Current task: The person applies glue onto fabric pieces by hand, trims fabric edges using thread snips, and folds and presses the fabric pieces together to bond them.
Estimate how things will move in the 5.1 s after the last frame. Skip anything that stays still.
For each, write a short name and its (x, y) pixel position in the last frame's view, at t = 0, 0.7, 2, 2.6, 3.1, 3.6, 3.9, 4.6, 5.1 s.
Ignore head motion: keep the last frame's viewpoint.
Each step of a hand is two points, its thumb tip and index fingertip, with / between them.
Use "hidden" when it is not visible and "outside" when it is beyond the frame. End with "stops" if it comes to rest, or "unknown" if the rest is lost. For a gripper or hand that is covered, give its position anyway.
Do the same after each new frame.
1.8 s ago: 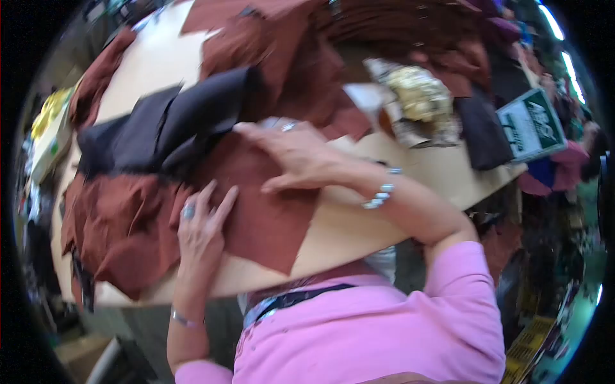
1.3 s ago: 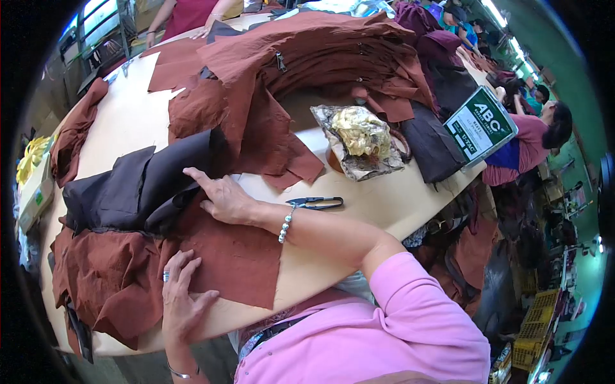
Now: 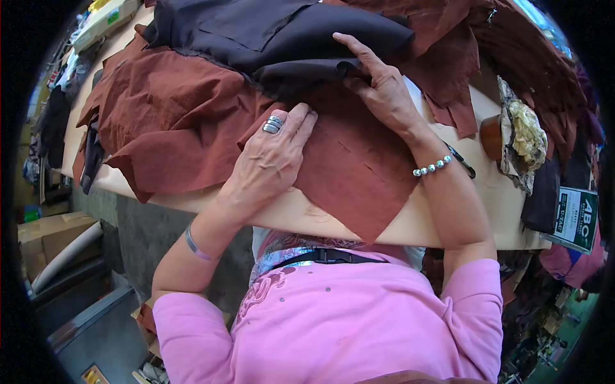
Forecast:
rust-brown garment with dark lining: (250, 91) (250, 90) (250, 88) (249, 83) (253, 84) (255, 82) (257, 78) (223, 72) (218, 64)
left hand: (290, 146)/(316, 113) (292, 139)/(308, 109) (273, 91)/(271, 58) (269, 80)/(275, 46) (261, 90)/(252, 80) (257, 81)/(249, 75) (265, 86)/(264, 73) (267, 106)/(284, 88) (293, 122)/(295, 94)
right hand: (348, 81)/(337, 35) (342, 74)/(342, 21) (322, 130)/(303, 121) (322, 127)/(301, 120) (320, 129)/(305, 121) (321, 126)/(295, 117) (311, 127)/(293, 116) (407, 218)/(399, 206) (406, 212)/(399, 202)

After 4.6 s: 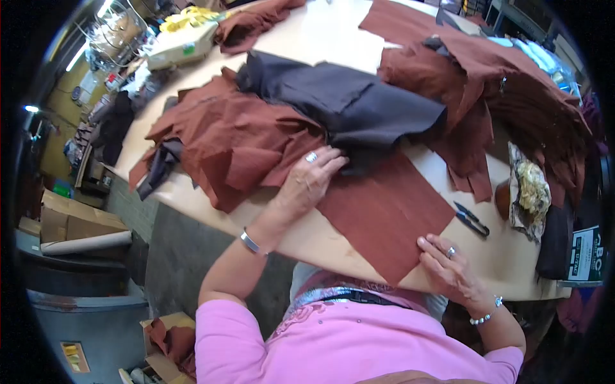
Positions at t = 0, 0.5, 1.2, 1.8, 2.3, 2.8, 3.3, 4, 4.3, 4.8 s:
rust-brown garment with dark lining: (303, 139) (301, 133) (303, 134) (301, 155) (299, 163) (325, 168) (321, 170) (289, 194) (319, 183) (321, 168)
left hand: (329, 171)/(344, 159) (348, 186)/(351, 165) (349, 187)/(350, 163) (349, 227)/(365, 206) (357, 224)/(355, 211) (346, 176)/(358, 190) (364, 219)/(365, 209) (372, 301)/(356, 288) (343, 276)/(340, 259) (230, 90)/(251, 76)
right hand: (429, 266)/(423, 256) (428, 261)/(422, 252) (428, 239)/(412, 223) (468, 201)/(481, 165) (443, 124)/(439, 105) (429, 133)/(428, 123) (431, 135)/(428, 124) (322, 141)/(317, 98) (422, 77)/(421, 39) (424, 223)/(411, 192)

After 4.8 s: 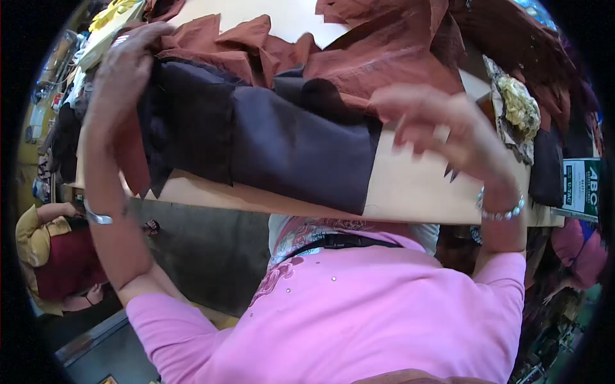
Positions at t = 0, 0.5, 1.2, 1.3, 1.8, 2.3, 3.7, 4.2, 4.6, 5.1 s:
rust-brown garment with dark lining: (264, 101) (288, 96) (260, 113) (258, 118) (272, 118) (282, 111) (292, 114) (295, 114) (297, 115) (302, 117)
left hand: (145, 48)/(166, 26) (337, 178)/(343, 153) (205, 128)/(191, 127) (202, 117)/(188, 117) (258, 133)/(256, 125) (346, 158)/(374, 139) (355, 149)/(352, 132) (354, 150)/(353, 140) (360, 153)/(365, 150) (366, 158)/(374, 157)
right hand: (399, 137)/(374, 98) (464, 140)/(454, 113) (378, 94)/(352, 57) (385, 126)/(358, 88) (376, 93)/(360, 59) (370, 100)/(357, 65) (384, 113)/(370, 89) (385, 113)/(371, 89) (383, 113)/(366, 90) (379, 117)/(365, 91)

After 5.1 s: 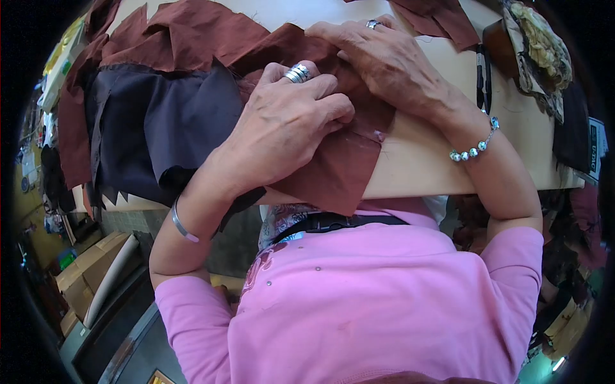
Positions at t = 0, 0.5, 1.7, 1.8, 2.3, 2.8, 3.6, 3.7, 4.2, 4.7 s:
rust-brown garment with dark lining: (231, 91) (233, 93) (229, 89) (226, 89) (228, 86) (229, 86) (231, 93) (229, 94) (227, 94) (215, 86)
left hand: (331, 122)/(343, 117) (314, 125)/(364, 124) (302, 114)/(322, 90) (309, 111)/(327, 89) (309, 102)/(315, 96) (289, 100)/(299, 86) (248, 97)/(265, 81) (247, 98)/(259, 87) (224, 105)/(234, 92) (209, 94)/(209, 75)
right hand: (343, 61)/(312, 31) (339, 61)/(305, 34) (362, 44)/(330, 17) (361, 45)/(326, 16) (359, 51)/(332, 27) (358, 49)/(332, 27) (358, 49)/(335, 27) (359, 48)/(335, 26) (361, 47)/(336, 27) (351, 41)/(328, 17)

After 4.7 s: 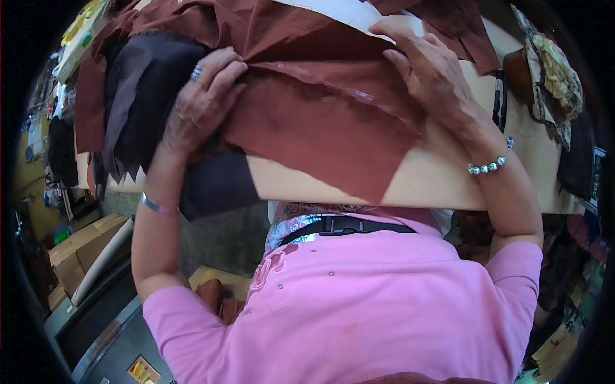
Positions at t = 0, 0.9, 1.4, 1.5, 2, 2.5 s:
rust-brown garment with dark lining: (245, 77) (259, 79) stops
left hand: (238, 84)/(244, 64) (345, 139)/(376, 123) (350, 163)/(378, 133) (350, 177)/(382, 144) (335, 141)/(364, 116) (342, 165)/(370, 131)
right hand: (386, 53)/(369, 27) (394, 78)/(369, 33) (395, 77)/(367, 39) (395, 77)/(367, 39) (386, 64)/(357, 19) (386, 68)/(354, 31)

